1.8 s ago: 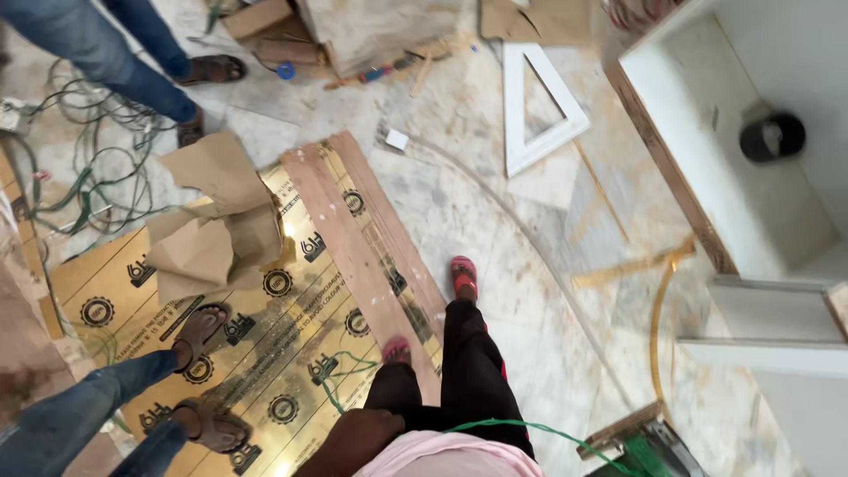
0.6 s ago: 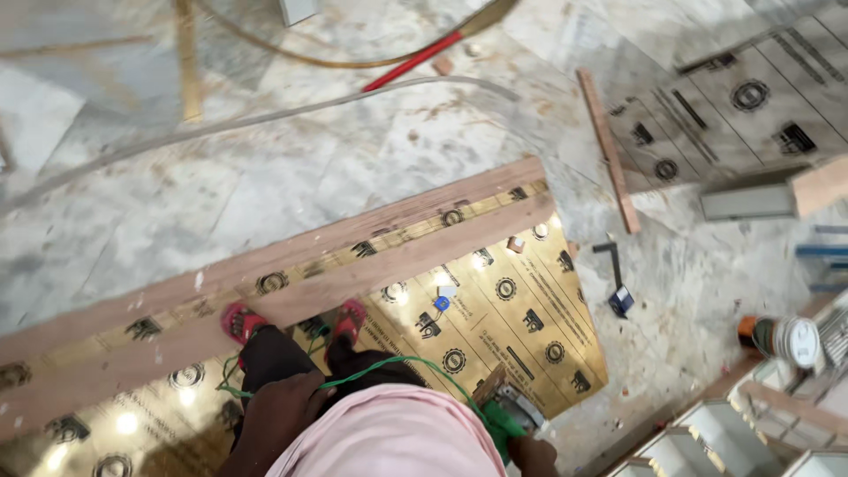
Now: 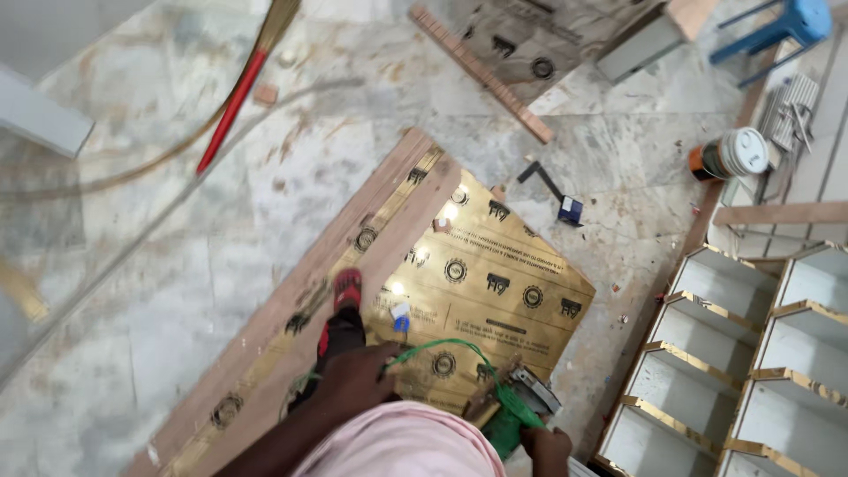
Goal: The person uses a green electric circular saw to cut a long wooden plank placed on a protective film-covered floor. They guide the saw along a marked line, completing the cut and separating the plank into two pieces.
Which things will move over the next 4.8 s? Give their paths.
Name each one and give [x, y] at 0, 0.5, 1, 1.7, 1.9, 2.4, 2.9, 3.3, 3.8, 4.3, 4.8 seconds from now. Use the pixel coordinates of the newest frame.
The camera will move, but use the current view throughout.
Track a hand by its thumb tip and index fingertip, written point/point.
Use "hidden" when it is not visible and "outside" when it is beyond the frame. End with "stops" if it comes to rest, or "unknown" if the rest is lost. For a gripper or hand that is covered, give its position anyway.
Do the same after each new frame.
green circular saw with cord: [514, 408] [594, 290] [606, 149] [519, 33] [493, 27] [460, 42] [407, 94] [390, 101] [391, 87] [395, 87] [399, 89]
left hand: [391, 377]/[395, 353] [529, 206]/[517, 209] [589, 127]/[573, 143] [530, 47]/[523, 67] [509, 40]/[505, 60] [519, 125]/[519, 137] [494, 137]/[492, 146] [460, 139]/[459, 146] [460, 134]/[451, 141] [450, 151]/[437, 163] [450, 203]/[435, 211]
right hand: [528, 439]/[536, 437] [631, 312]/[625, 310] [633, 161]/[627, 159] [531, 21]/[525, 28] [495, 10]/[490, 18] [438, 25]/[437, 31] [395, 70]/[393, 81] [381, 75]/[378, 88] [394, 65]/[390, 67] [403, 71]/[400, 77] [410, 72]/[407, 79]

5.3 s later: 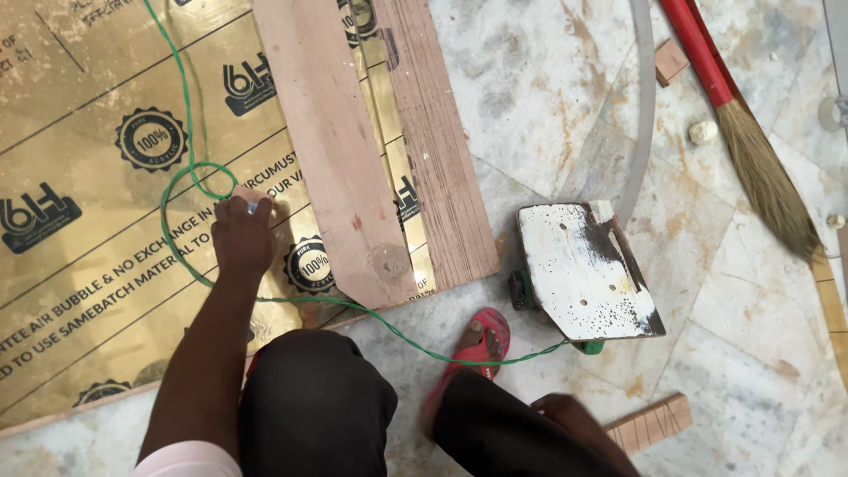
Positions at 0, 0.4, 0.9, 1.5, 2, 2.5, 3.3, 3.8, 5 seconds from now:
small wooden block with white sticker: [252, 204] [245, 264] [400, 237] [383, 269] [378, 270] [379, 269] [394, 265] [423, 263] [436, 268]
thin gold and grey laminate strip: hidden [465, 108] [465, 108] [465, 108] [465, 108] [465, 108] [465, 108] [465, 108] outside
left hand: [267, 228]/[269, 204] [245, 282]/[235, 240] [391, 236]/[398, 216] [380, 271]/[372, 258] [374, 287]/[358, 273] [363, 295]/[360, 278] [379, 294]/[362, 269] [427, 316]/[426, 295] [361, 303]/[362, 258]
right hand: [544, 400]/[540, 406] [480, 323]/[481, 313] [445, 294]/[458, 262] [427, 301]/[434, 268] [435, 297]/[444, 276] [423, 297]/[427, 272] [412, 294]/[419, 268] [426, 275]/[425, 280] [375, 109]/[377, 95]

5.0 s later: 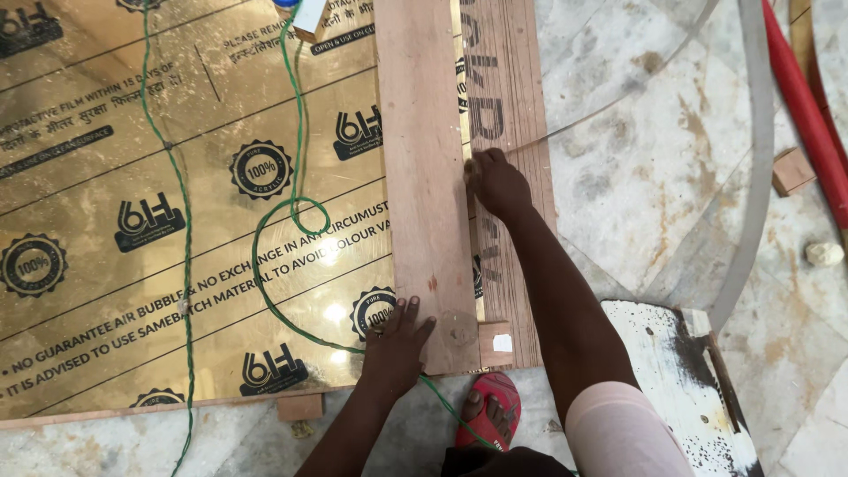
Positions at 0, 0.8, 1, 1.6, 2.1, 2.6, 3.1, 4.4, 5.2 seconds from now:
small wooden block with white sticker: [496, 343] [496, 343] [501, 336] [497, 333] [476, 329] [475, 300] [474, 300] [462, 304] [465, 303]
long plywood plank with clipped corner: [424, 179] [424, 179] [429, 219] [432, 222] [411, 221] [414, 231] [411, 230] [406, 207] [406, 203]
thin gold and grey laminate strip: [623, 95] [753, 276] stops
left hand: [420, 365]/[431, 319] [427, 330]/[408, 296] [426, 335]/[401, 302] [419, 342]/[413, 326] [387, 326]/[387, 321] [403, 343]/[384, 314] [391, 346]/[379, 323] [393, 360]/[377, 360] [396, 343]/[377, 334]
right hand: [474, 173]/[478, 160] [550, 323]/[565, 296] [508, 360]/[534, 318] [496, 356]/[520, 326] [494, 340]/[501, 322] [480, 320]/[494, 301] [475, 324]/[491, 303] [478, 327]/[493, 310] [483, 326]/[493, 308]

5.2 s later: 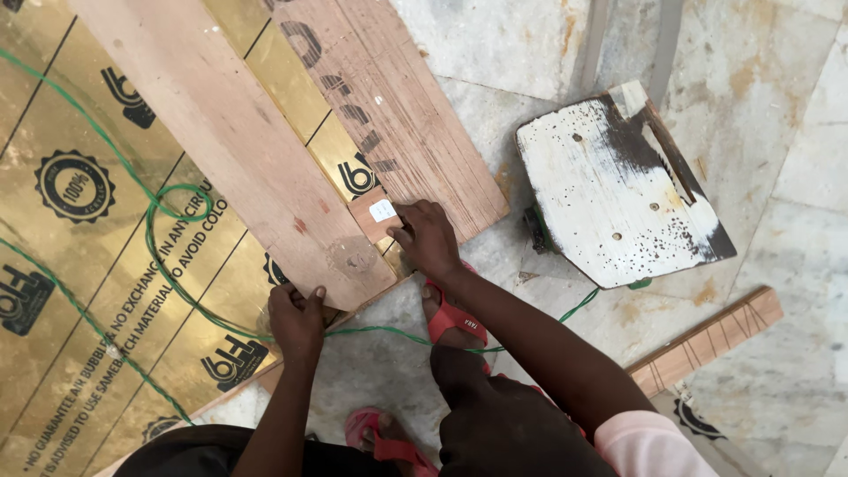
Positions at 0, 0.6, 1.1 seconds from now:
long plywood plank with clipped corner: [228, 148] [212, 130] [227, 138]

